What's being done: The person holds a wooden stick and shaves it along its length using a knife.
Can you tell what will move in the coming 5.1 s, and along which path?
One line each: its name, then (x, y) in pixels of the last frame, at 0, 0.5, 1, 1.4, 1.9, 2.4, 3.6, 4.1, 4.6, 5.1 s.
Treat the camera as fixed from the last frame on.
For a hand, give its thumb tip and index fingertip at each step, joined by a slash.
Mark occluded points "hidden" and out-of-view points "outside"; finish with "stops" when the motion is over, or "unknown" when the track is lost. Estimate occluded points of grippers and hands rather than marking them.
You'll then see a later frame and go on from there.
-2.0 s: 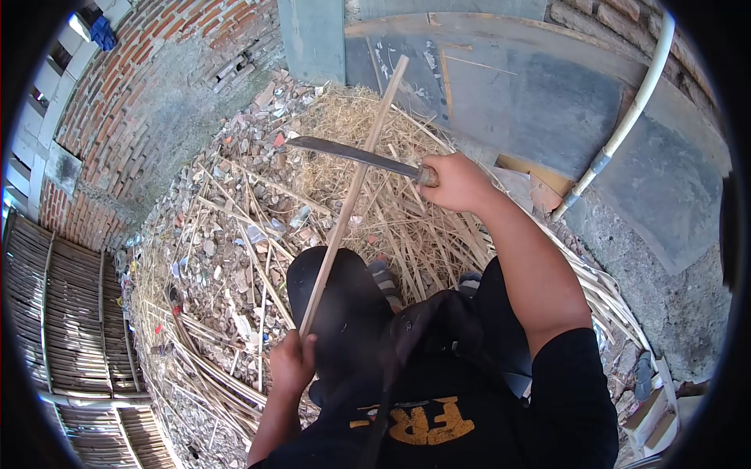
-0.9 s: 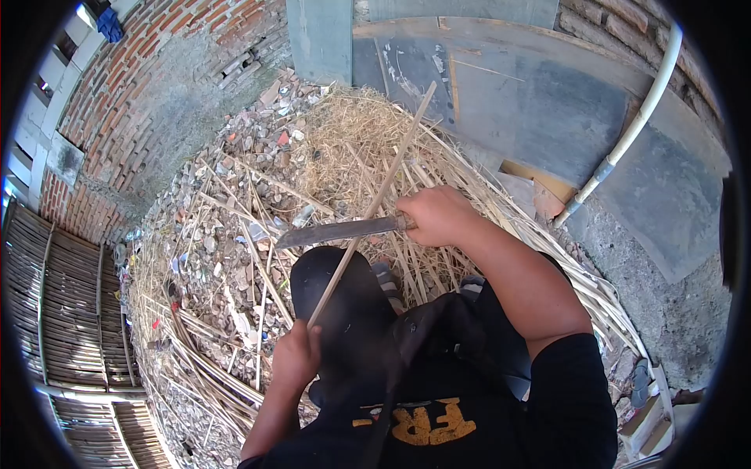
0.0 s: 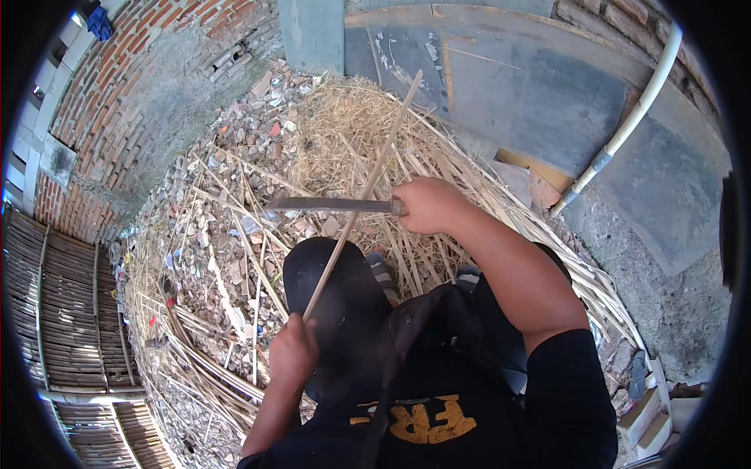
long knife with wooden handle: (339, 205) (346, 179) (351, 174) (341, 192) (342, 192) (341, 186) (335, 208) (341, 188) (332, 194) (340, 179)
left hand: (313, 323)/(301, 329) (311, 320)/(300, 331) (310, 321)/(298, 329) (309, 318)/(299, 329) (304, 312)/(301, 327) stops
right hand: (408, 217)/(407, 207) (411, 208)/(412, 199) (417, 203)/(413, 195) (412, 212)/(407, 206) (414, 211)/(411, 201) (410, 211)/(408, 202) (409, 218)/(404, 211) (410, 209)/(407, 204) (403, 213)/(403, 207) (406, 206)/(404, 197)

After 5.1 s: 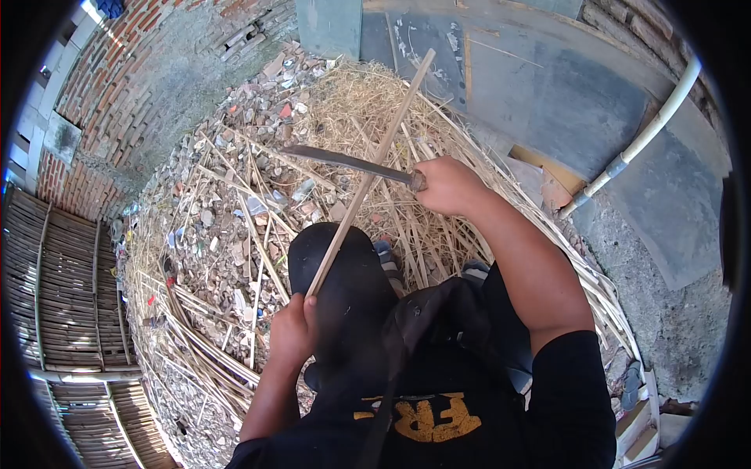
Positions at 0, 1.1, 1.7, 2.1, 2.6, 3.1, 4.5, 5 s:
long thin wooden stick: (371, 175) (380, 180) (382, 175) (368, 167) (380, 174) (385, 170) (385, 174) (384, 176)
long knife with wooden handle: (356, 163) (372, 146) (369, 148) (358, 159) (361, 185) (349, 202) (349, 173) (378, 129)
right hand: (422, 196)/(420, 186) (434, 186)/(432, 182) (435, 185)/(433, 178) (426, 193)/(425, 182) (439, 199)/(429, 184) (430, 210)/(421, 196) (421, 199)/(419, 189) (434, 177)/(435, 172)

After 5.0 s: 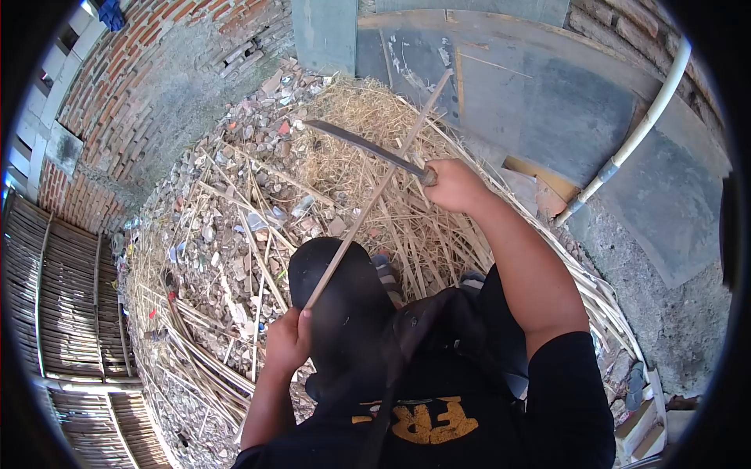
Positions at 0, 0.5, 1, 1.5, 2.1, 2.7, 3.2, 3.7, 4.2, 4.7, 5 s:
long thin wooden stick: (379, 191) (377, 186) (374, 186) (378, 187) (372, 184) stops
long knife with wooden handle: (372, 147) (359, 164) (342, 177) (334, 225) (334, 210) (336, 226) (343, 186) (342, 208) (343, 192) (348, 197) (340, 211)
right hand: (427, 191)/(428, 186) (420, 198)/(418, 189) (406, 208)/(409, 201) (407, 225)/(405, 218) (411, 220)/(409, 214) (410, 229)/(405, 219) (410, 216)/(411, 204) (414, 219)/(412, 210) (415, 215)/(412, 205) (421, 211)/(415, 201) (418, 220)/(412, 209)

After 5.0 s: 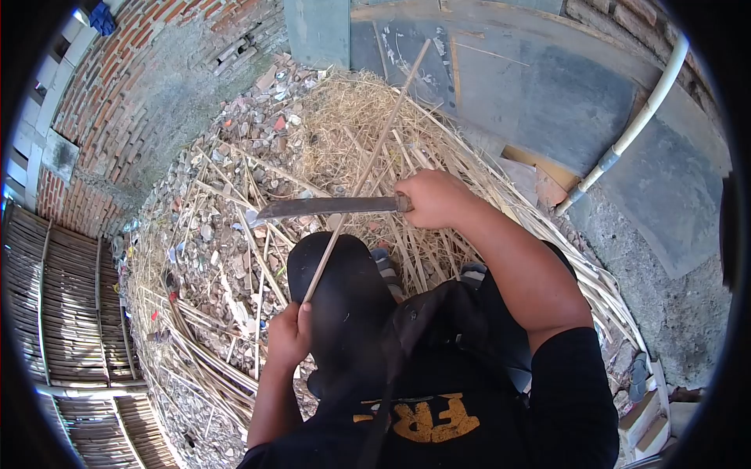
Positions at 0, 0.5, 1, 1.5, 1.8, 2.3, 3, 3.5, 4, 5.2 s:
long thin wooden stick: (366, 174) (368, 175) (369, 171) (365, 175) (363, 177) (355, 168) (376, 180) (376, 186) (360, 181) (354, 183)
long knife with wooden handle: (336, 205) (333, 211) (333, 203) (351, 168) (350, 170) (338, 174) (333, 202) (345, 212) (344, 221) (344, 200)
left hand: (307, 303)/(300, 323) (307, 304)/(301, 324) (308, 306)/(300, 325) (304, 313)/(299, 331) (302, 314)/(297, 332) (296, 315)/(295, 330) (299, 317)/(294, 334) (302, 315)/(301, 329) (308, 312)/(301, 328) (310, 313)/(298, 329)
right hand: (416, 212)/(409, 201) (415, 213)/(411, 205) (414, 210)/(410, 200) (419, 198)/(419, 185) (406, 196)/(420, 182) (412, 200)/(412, 175) (412, 212)/(408, 193) (423, 216)/(419, 201) (419, 221)/(418, 207) (421, 209)/(413, 199)

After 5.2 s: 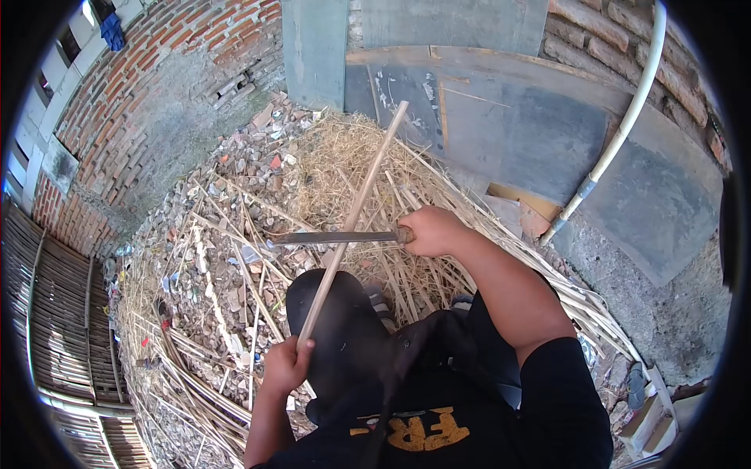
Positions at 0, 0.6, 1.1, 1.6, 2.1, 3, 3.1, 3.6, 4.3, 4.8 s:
long knife with wooden handle: (344, 237) (339, 241) (337, 252) (342, 228) (352, 198) (338, 261) (340, 244) (343, 239) (357, 204) (360, 211)
right hand: (413, 245)/(405, 236) (410, 248)/(407, 240) (407, 253)/(401, 244) (412, 239)/(408, 229) (411, 229)/(409, 222) (409, 253)/(407, 246) (407, 248)/(406, 239) (410, 246)/(410, 236) (411, 227)/(416, 221) (425, 228)/(423, 219)

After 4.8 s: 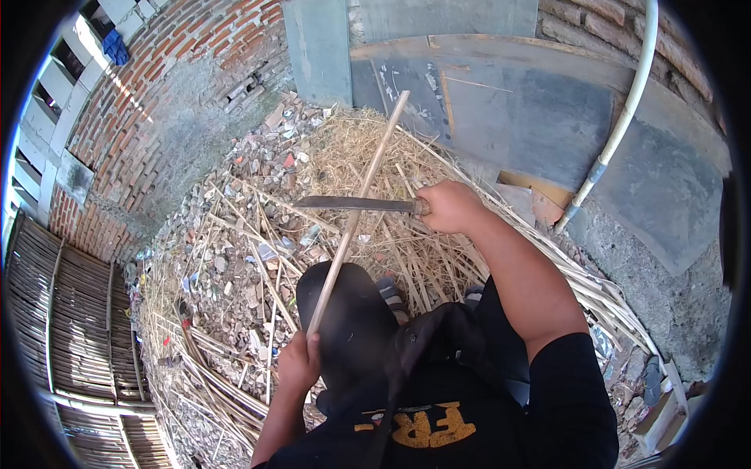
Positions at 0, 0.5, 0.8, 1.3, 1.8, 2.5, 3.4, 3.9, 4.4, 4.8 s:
long knife with wooden handle: (363, 204) (353, 215) (340, 248) (348, 227) (354, 205) (348, 206) (368, 180) (353, 204) (346, 242) (359, 205)
right hand: (428, 219)/(425, 209) (419, 230)/(413, 218) (409, 244)/(406, 237) (414, 238)/(411, 229) (416, 227)/(415, 219) (409, 230)/(411, 222) (424, 211)/(425, 204) (418, 224)/(414, 217) (415, 239)/(409, 229) (422, 222)/(420, 212)

